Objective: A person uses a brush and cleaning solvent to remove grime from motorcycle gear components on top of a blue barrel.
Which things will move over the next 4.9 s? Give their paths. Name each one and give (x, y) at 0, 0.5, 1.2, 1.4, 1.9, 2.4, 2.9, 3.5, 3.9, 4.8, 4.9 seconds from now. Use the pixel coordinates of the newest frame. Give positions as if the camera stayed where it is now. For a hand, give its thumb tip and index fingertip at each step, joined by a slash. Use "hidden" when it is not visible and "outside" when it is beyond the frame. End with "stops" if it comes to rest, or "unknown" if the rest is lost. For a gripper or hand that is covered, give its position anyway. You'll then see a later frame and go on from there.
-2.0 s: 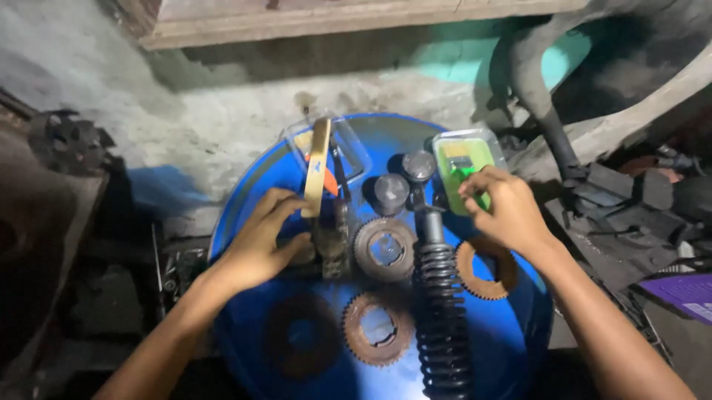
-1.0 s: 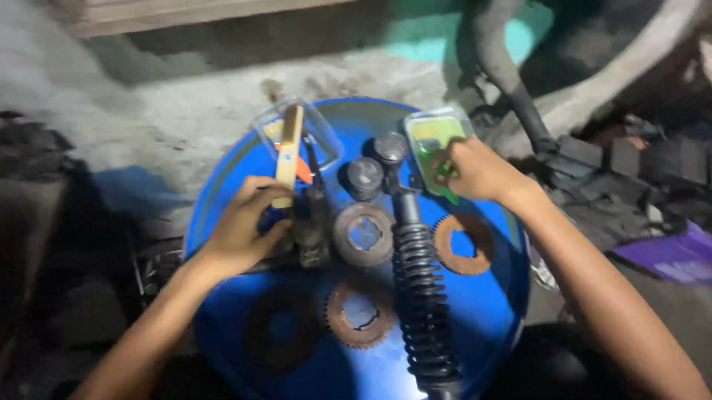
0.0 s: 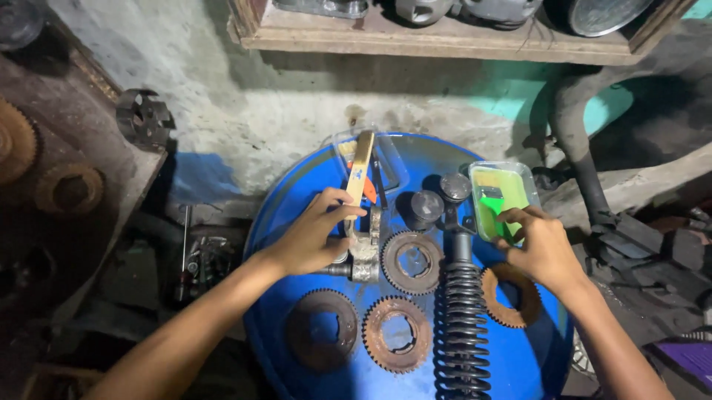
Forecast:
green-handled paintbrush: (496, 209) (496, 209) (496, 209) (495, 209) (510, 207) (532, 193) (541, 200) (560, 197) (557, 201) stops
grey-brown metal gear: (413, 262) (413, 262) (413, 262) (413, 262) (413, 262) (413, 262) (413, 262) (419, 262) (422, 262) (425, 272) (422, 277)
left hand: (350, 245)/(362, 216) (352, 242)/(363, 215) (354, 242)/(364, 214) (354, 241)/(364, 215) (355, 242)/(363, 216) (352, 234)/(365, 221) (416, 248)/(390, 233) (415, 248)/(398, 241) (418, 245)/(398, 237) (418, 266)/(407, 261) (413, 271)/(403, 262)
right hand: (498, 245)/(498, 220) (502, 249)/(499, 226) (506, 252)/(503, 225) (505, 251)/(502, 226) (517, 231)/(513, 210) (543, 190)/(547, 191) (560, 192)/(563, 191) (579, 189)/(583, 189) (577, 192)/(578, 189) stops

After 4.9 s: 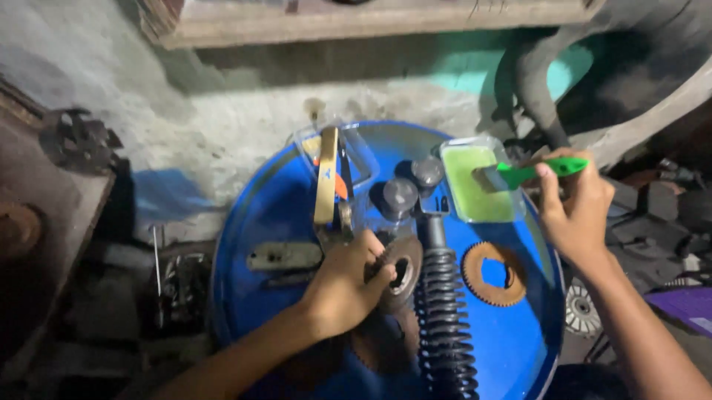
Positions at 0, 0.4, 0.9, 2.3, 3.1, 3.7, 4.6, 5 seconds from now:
green-handled paintbrush: (526, 173) (528, 173) (528, 174) (537, 164) (469, 212) (472, 213) (533, 159) (525, 171)
grey-brown metal gear: (399, 273) (392, 270) (377, 264) (381, 254) (384, 245) (371, 244) stops
left hand: (389, 267)/(377, 259) (379, 270)/(367, 263) (364, 265)/(366, 242) (364, 277)/(366, 229) (381, 263)/(379, 206) (361, 259)/(372, 213) (370, 257)/(381, 217) (368, 254)/(381, 217)
right hand: (546, 165)/(551, 161) (543, 167)/(549, 162) (546, 167)/(549, 162) (576, 145)/(579, 155) (455, 215)/(461, 205) (458, 212)/(456, 204) (518, 152)/(517, 157) (513, 160)/(511, 167)

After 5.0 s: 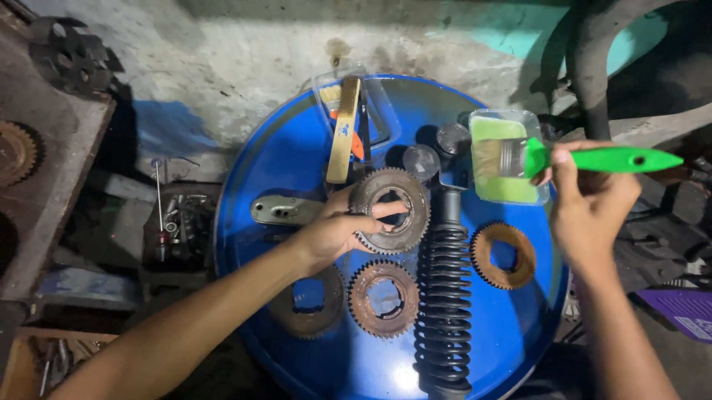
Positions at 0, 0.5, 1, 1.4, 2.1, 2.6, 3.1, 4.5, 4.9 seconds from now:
green-handled paintbrush: (570, 159) (500, 198) (535, 186) (588, 146) (604, 151) (618, 144) (593, 154) (601, 155) (639, 156)
grey-brown metal gear: (389, 210) (386, 210) (383, 194) (367, 168) (383, 185) (383, 187) (382, 191) (371, 189) (377, 197)
left hand: (383, 226)/(401, 188) (384, 224)/(385, 178) (380, 209)/(390, 162) (370, 181)/(371, 143) (366, 201)/(378, 169) (370, 198)/(377, 169) (373, 200)/(380, 171) (367, 190)/(368, 160) (375, 201)/(369, 167)
right hand: (559, 145)/(555, 153) (481, 193)/(477, 195) (520, 182)/(526, 175) (581, 137)/(577, 140) (593, 145)/(590, 143) (618, 140)/(621, 140) (582, 144)/(583, 144) (593, 146)/(584, 147) (641, 150)/(629, 143)

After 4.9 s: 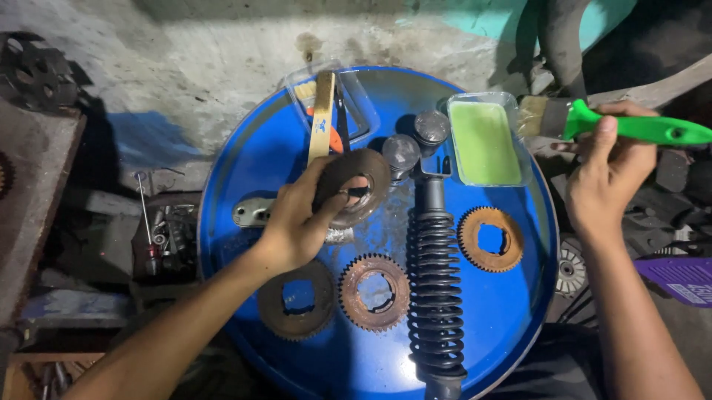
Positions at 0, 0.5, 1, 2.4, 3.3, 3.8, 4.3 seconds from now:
green-handled paintbrush: (612, 124) (587, 129) (584, 129) (581, 128) (583, 69) (531, 97) (555, 124)
grey-brown metal gear: (354, 188) (355, 190) (353, 187) (349, 186) (352, 193) (346, 202) (335, 199)
left hand: (350, 191)/(345, 158) (354, 193)/(349, 163) (352, 187)/(347, 157) (348, 186)/(346, 160) (349, 195)/(347, 163) (338, 208)/(343, 169) (327, 203)/(333, 162)
right hand: (613, 118)/(602, 112) (607, 116)/(593, 128) (544, 128)/(589, 128) (552, 126)/(557, 120) (541, 89)/(544, 75) (504, 116)/(506, 104) (528, 128)/(536, 120)

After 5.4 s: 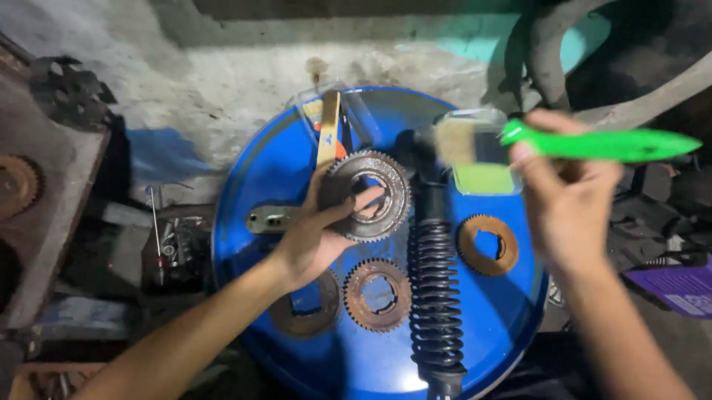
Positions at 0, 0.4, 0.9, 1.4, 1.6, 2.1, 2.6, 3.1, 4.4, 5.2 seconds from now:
green-handled paintbrush: (556, 144) (464, 203) (449, 215) (440, 201) (428, 218) (441, 206) (460, 184) (453, 207) (461, 208) (456, 197)
grey-brown metal gear: (366, 196) (359, 198) (366, 200) (371, 219) (374, 214) (372, 207) (375, 212) (365, 202) (360, 196) (358, 201)
left hand: (356, 205)/(343, 161) (355, 204)/(352, 183) (348, 172)/(367, 184) (358, 181)/(377, 184) (349, 173)/(384, 183) (358, 177)/(377, 172) (359, 200)/(373, 188) (353, 185)/(370, 173) (350, 175)/(364, 180) (344, 183)/(361, 175)
right hand: (518, 146)/(532, 118) (422, 209)/(433, 190) (417, 217)/(416, 209) (408, 200)/(411, 195) (397, 227)/(404, 223) (410, 220)/(410, 209) (427, 188)/(435, 187) (423, 214)/(428, 209) (427, 208)/(432, 210) (425, 197)/(427, 185)

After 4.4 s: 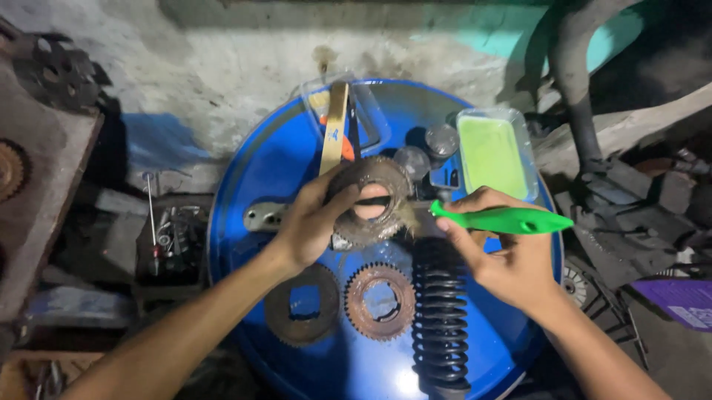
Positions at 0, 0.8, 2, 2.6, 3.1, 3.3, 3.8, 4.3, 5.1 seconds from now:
green-handled paintbrush: (481, 220) (476, 208) (502, 202) (464, 232) (441, 272) (459, 238) (431, 286) (436, 281) (429, 293)
grey-brown metal gear: (369, 200) (366, 205) (383, 207) (374, 242) (385, 241) (378, 246) (388, 235) (386, 239) (383, 241)
left hand: (360, 177)/(375, 182) (352, 184)/(371, 176) (371, 200)/(371, 174) (347, 223)/(371, 187) (359, 223)/(387, 190) (353, 226)/(406, 227) (354, 226)/(396, 229) (355, 227)/(388, 202) (352, 226)/(386, 200)
right hand: (443, 217)/(449, 219) (441, 205)/(445, 193) (456, 208)/(461, 170) (422, 242)/(434, 214) (404, 271)/(418, 271) (423, 240)/(441, 232) (391, 284)/(403, 275) (400, 287)/(417, 259) (399, 279)/(416, 286)

